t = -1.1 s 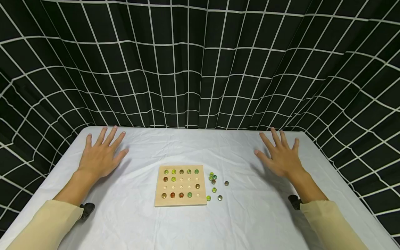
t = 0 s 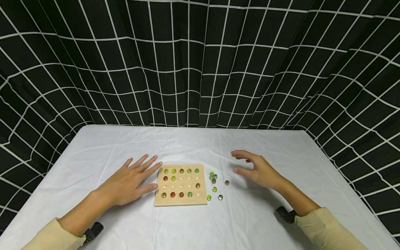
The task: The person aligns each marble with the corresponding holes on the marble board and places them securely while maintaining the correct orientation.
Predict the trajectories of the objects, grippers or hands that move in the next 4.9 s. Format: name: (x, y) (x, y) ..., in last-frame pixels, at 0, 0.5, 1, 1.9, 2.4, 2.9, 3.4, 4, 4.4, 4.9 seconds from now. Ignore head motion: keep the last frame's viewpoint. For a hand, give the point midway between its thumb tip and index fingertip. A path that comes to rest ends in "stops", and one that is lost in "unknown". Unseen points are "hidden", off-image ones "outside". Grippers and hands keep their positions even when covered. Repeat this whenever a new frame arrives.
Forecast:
smoky amber glass marble: (227, 183) (227, 183) (227, 183) (218, 185) (205, 192) (200, 194) stops
right hand: (236, 162) (231, 179) (229, 182) (219, 183) (206, 191) (201, 193) (201, 193) (219, 193) (222, 196) (220, 198)

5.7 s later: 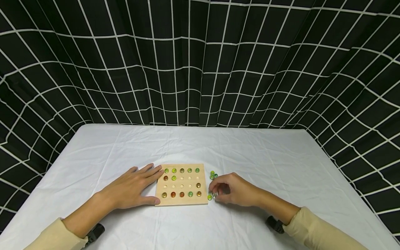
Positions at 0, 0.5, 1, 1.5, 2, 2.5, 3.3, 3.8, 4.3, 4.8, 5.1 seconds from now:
gray-green glass marble: (215, 194) (201, 178) (198, 177) stops
lime green glass marble: (214, 189) (214, 189) (214, 189) (214, 189) (214, 189) (211, 185) (196, 181) (191, 185) stops
right hand: (217, 196) (205, 179) (201, 177) (204, 176) (213, 188) (212, 187) (197, 181) (193, 184) (193, 183) (216, 169) (220, 173)

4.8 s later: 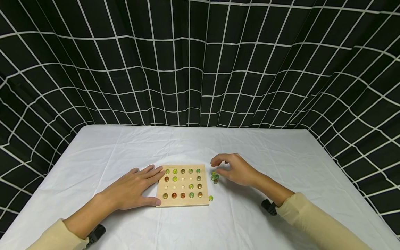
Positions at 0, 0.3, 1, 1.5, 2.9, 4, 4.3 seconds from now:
teal glass marble: (217, 176) (217, 176) (217, 176) (211, 170) (191, 178) stops
right hand: (217, 169) (221, 174) (219, 176) (213, 170) (195, 177) (215, 173) (214, 172)

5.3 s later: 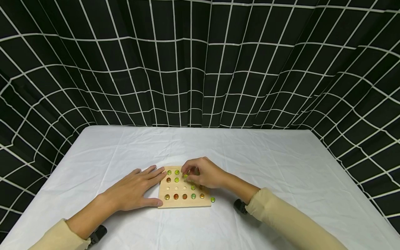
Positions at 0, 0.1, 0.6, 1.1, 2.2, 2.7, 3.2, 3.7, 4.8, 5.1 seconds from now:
green glass marble: (215, 179) (215, 179) (215, 179) (215, 179) (215, 178) (208, 176) (192, 182) (185, 186) stops
right hand: (188, 177) (187, 178) (188, 178) (208, 171) (217, 178) (210, 177) (195, 182) (186, 187) (206, 178) (215, 181)

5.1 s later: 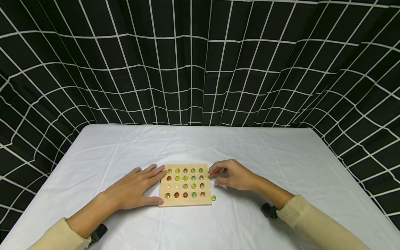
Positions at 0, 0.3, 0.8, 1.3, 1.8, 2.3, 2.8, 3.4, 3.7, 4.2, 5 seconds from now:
brown glass marble: (217, 183) (217, 183) (217, 182) (208, 178) (193, 179) (182, 183) (177, 185) stops
right hand: (215, 180) (218, 183) (218, 182) (211, 178) (196, 179) (184, 182) (180, 183) (179, 185) (185, 182) (204, 177) (217, 183)

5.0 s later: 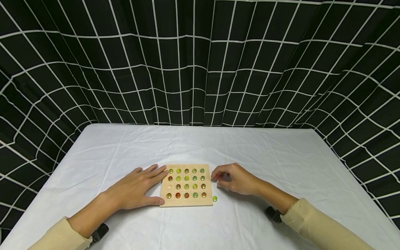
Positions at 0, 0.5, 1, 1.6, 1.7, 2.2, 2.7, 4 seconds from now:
lime green glass marble: (215, 199) (215, 199) (215, 199) (211, 187) (208, 185) (190, 182) (176, 183) (170, 186)
right hand: (218, 183) (219, 193) (217, 198) (213, 187) (210, 186) (193, 183) (179, 183) (174, 182)

